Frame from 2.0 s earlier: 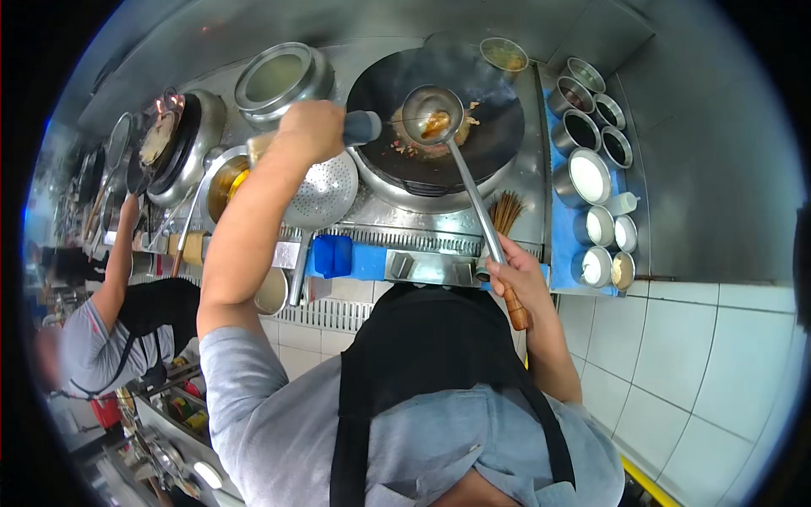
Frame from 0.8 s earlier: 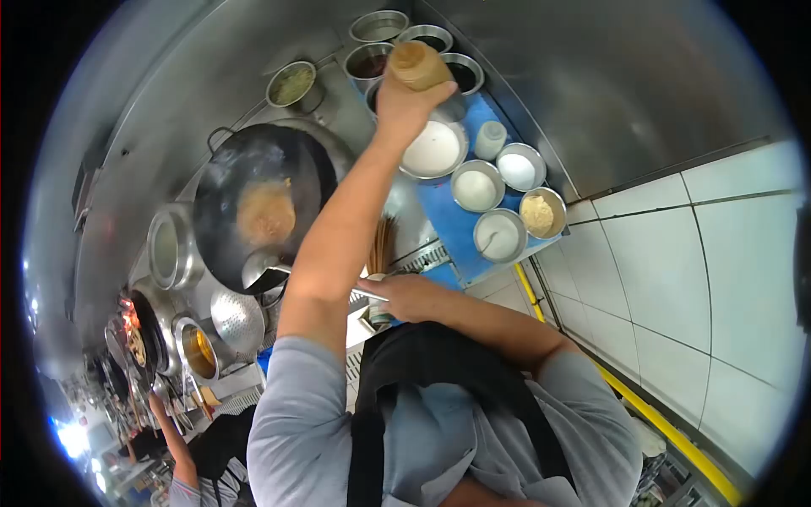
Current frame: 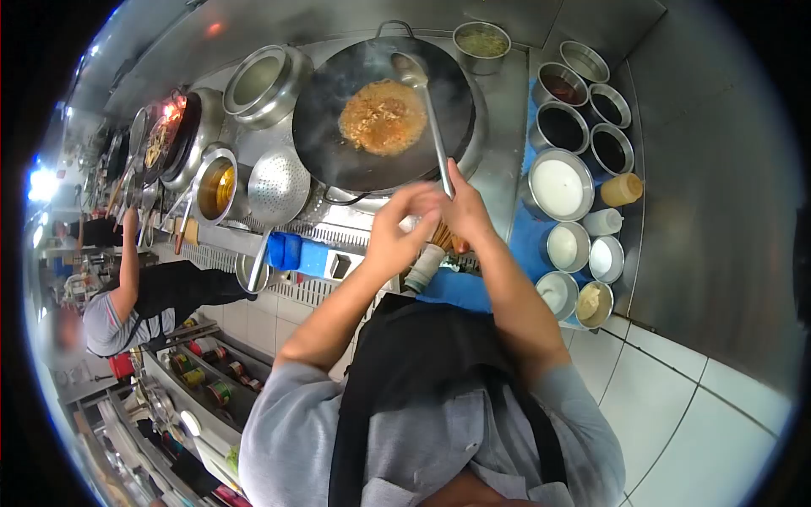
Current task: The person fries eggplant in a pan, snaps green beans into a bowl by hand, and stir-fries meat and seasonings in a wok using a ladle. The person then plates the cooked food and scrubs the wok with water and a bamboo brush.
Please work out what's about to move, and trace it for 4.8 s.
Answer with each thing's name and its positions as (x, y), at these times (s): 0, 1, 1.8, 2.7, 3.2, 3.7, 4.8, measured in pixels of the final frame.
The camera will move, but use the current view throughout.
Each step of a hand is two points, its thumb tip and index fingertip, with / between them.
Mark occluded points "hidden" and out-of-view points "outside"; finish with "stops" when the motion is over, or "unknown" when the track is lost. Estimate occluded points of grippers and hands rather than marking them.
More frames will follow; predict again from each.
steel ladle with wooden grip: (431, 120) (450, 160) (610, 222) (486, 188) (375, 157) (374, 158) (336, 177)
left hand: (435, 213)/(430, 187) (273, 238)/(268, 222) (555, 203)/(551, 182) (449, 103)/(451, 97) (277, 202)/(275, 205) (265, 256)/(260, 250) (287, 257)/(279, 253)
right hand: (439, 192)/(447, 156) (464, 276)/(475, 239) (582, 332)/(601, 299) (498, 311)/(507, 267) (395, 240)/(405, 203) (385, 244)/(398, 210) (361, 264)/(363, 224)

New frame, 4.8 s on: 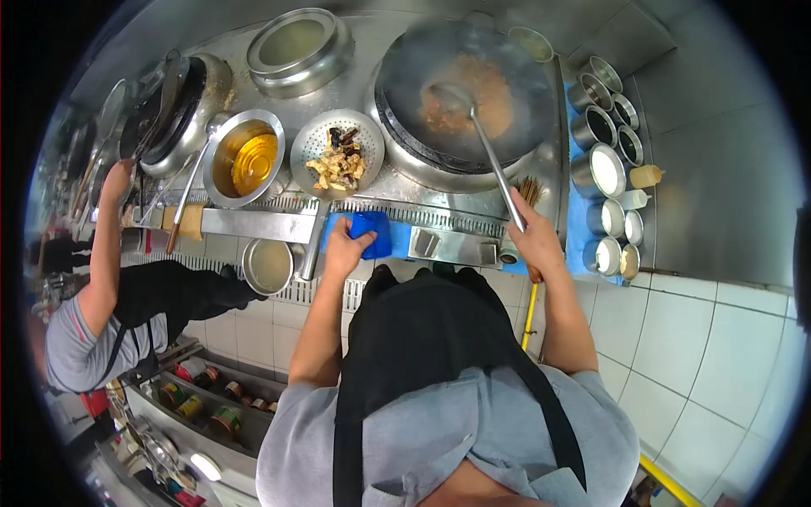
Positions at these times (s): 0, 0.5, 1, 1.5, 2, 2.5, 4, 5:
steel ladle with wooden grip: (485, 142) (471, 137) (490, 138) (509, 138) (515, 122) (518, 132) (493, 140) (493, 140)
perforated steel skimmer: (337, 155) (336, 155) (336, 161) (347, 122) (370, 102) (379, 83) (329, 148) (329, 148)
fried eggplant pieces: (337, 160) (337, 160) (340, 165) (354, 125) (377, 106) (384, 86) (462, 121) (462, 121)
left hand: (373, 234)/(357, 231) (320, 243)/(303, 238) (344, 267)/(343, 266) (365, 255)/(361, 249) (382, 231)/(378, 226) (388, 199)/(380, 203) (326, 251)/(318, 253) (426, 477)/(419, 478)
right hand: (514, 228)/(516, 190) (506, 221)/(503, 181) (527, 213)/(529, 177) (530, 209)/(534, 180) (528, 189)/(538, 159) (529, 201)/(538, 171) (469, 268)/(469, 264) (426, 303)/(423, 302)

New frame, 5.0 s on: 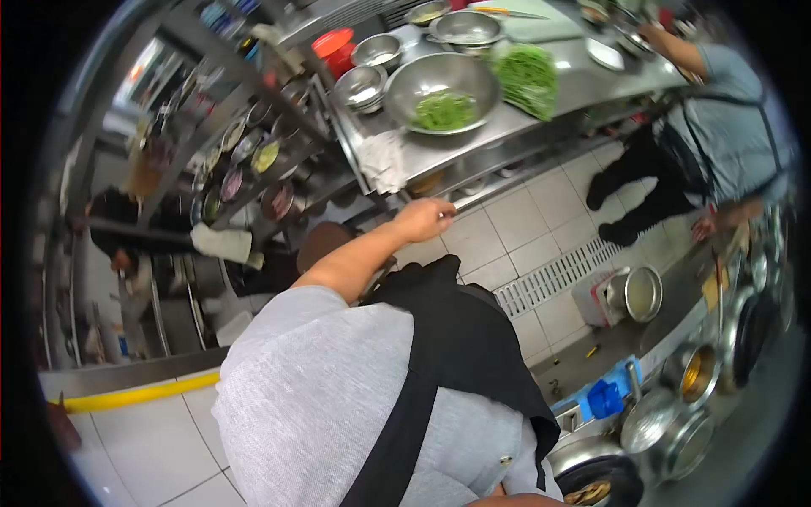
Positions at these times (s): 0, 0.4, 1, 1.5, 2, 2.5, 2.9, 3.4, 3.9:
steel ladle with wooden grip: (554, 503) (554, 503) (554, 503) (554, 503) (554, 503) (554, 503) outside outside outside
small metal spoon: hidden (264, 142) (285, 133) (270, 141) (412, 300) (621, 500) (544, 376) (361, 139) hidden
left hand: (448, 220)/(450, 208) (266, 157)/(261, 159) (277, 133)/(279, 134) (249, 149)/(252, 149) (374, 154)/(384, 157) (637, 486)/(632, 485) (622, 439)/(623, 437) (329, 140)/(339, 142) (272, 137)/(276, 141)
right hand: (526, 366)/(527, 364) (488, 257)/(493, 253) (443, 272)/(452, 268) (449, 292)/(456, 290) (490, 334)/(498, 329) outside (512, 501)/(515, 504) (538, 487)/(530, 487) (522, 487)/(529, 491)

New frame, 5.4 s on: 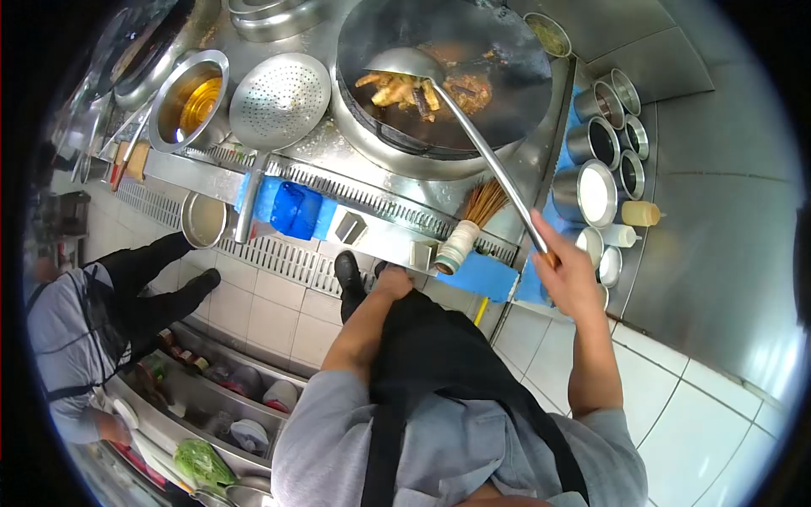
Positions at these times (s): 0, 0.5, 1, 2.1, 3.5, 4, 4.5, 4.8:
steel ladle with wooden grip: (465, 124) (528, 108) (522, 128) (475, 212) (440, 164) (436, 180) (484, 94) (265, 71)
large black wok: (445, 70) (445, 70) (445, 70) (445, 70) (427, 84) (420, 87) (428, 73) (439, 64)
folded dark blue cloth: (295, 209) (295, 209) (296, 217) (411, 188) (388, 175) (387, 184) (409, 152) (313, 219)
fried eggplant pieces: (412, 91) (431, 82) (431, 82) (431, 82) (390, 84) (400, 75) (429, 69) (429, 69)
left hand: (407, 279)/(400, 271) (285, 230)/(257, 211) (298, 214)/(286, 202) (407, 170)/(412, 168) (379, 149)/(382, 153) (378, 164)/(381, 166) (399, 137)/(405, 140) (299, 190)/(313, 189)
right hand: (538, 259)/(538, 212) (508, 201)/(532, 168) (498, 226)/(522, 190) (545, 364)/(553, 318) (487, 323)/(500, 274) (498, 346)/(511, 296) (448, 277)/(488, 230) (276, 187)/(292, 134)

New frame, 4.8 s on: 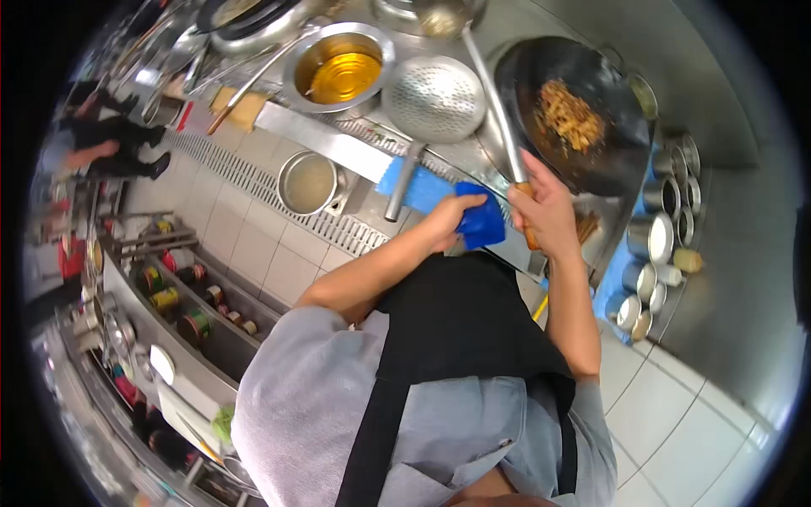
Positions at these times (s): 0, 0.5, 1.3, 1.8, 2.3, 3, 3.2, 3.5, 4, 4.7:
steel ladle with wooden grip: (485, 84) (378, 84) (634, 155) (611, 181) (620, 187) (635, 232) (611, 211) (590, 230) (582, 246) (291, 425)
large black wok: (577, 114) (577, 114) (577, 114) (582, 121) (574, 146) (583, 121) (597, 138) (584, 157) (565, 165) (275, 404)
folded dark blue cloth: (480, 217) (404, 230) (498, 212) (559, 186) (531, 237) (539, 198) (535, 217) (538, 238) (538, 262) (362, 442)
fried eggplant pieces: (572, 115) (572, 115) (572, 115) (574, 121) (614, 96) (590, 106) (611, 122) (565, 153) (542, 163) (260, 375)
left hand: (486, 192)/(491, 193) (396, 214)/(406, 212) (497, 184)/(503, 194) (558, 176)/(557, 177) (536, 227)/(537, 220) (540, 190)/(536, 187) (537, 212)/(535, 208) (542, 229)/(539, 225) (535, 252)/(534, 250) (360, 446)/(352, 439)
right hand: (509, 192)/(518, 153) (427, 163)/(426, 129) (589, 225)/(611, 210) (590, 296)/(607, 268) (604, 290)/(620, 262) (592, 286)/(611, 274) (563, 264)/(581, 238) (584, 308)/(577, 277) (585, 322)/(576, 295) (376, 438)/(352, 419)

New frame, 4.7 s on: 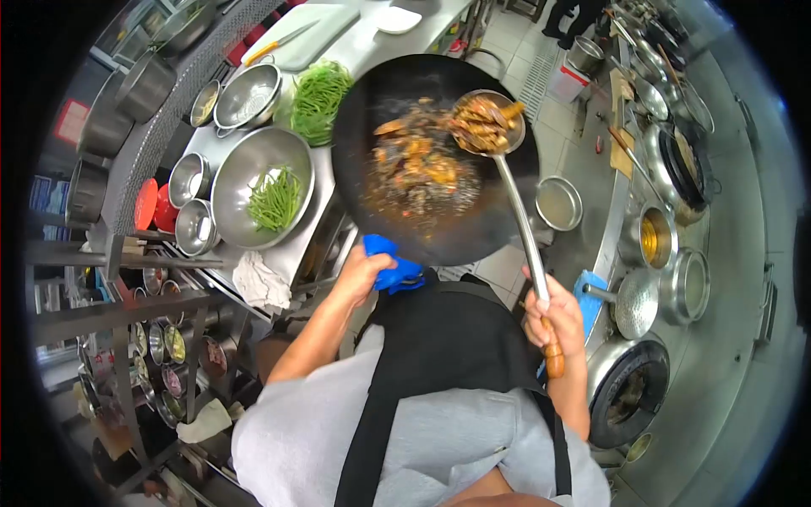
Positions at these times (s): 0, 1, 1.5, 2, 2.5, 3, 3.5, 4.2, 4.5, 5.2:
steel ladle with wooden grip: (513, 196) (436, 22) (450, 7) (516, 48) (508, 111) (580, 126) (541, 121) (538, 114) (527, 122) (530, 108)
large black wok: (436, 158) (368, 57) (384, 44) (437, 14) (506, 85) (542, 93) (542, 94) (534, 90) (523, 95) (525, 91)
folded dark blue cloth: (394, 266) (411, 158) (420, 134) (430, 97) (474, 137) (509, 144) (505, 138) (503, 128) (487, 136) (491, 131)
fried eggplant pieces: (444, 142) (395, 21) stops
left hand: (390, 265)/(391, 252) (401, 152)/(388, 152) (410, 126)/(395, 128) (428, 92)/(426, 89) (471, 130)/(470, 132) (507, 135)/(507, 138) (505, 128)/(504, 131) (507, 122)/(505, 127) (487, 127)/(486, 130) (492, 123)/(492, 126)
right hand: (541, 301)/(527, 270) (457, 53)/(453, 46) (476, 40)/(468, 32) (550, 102)/(542, 89) (548, 158)/(529, 149) (582, 169)/(580, 154) (573, 167)/(556, 155) (568, 162)/(553, 149) (569, 169)/(552, 158) (567, 153)/(550, 145)

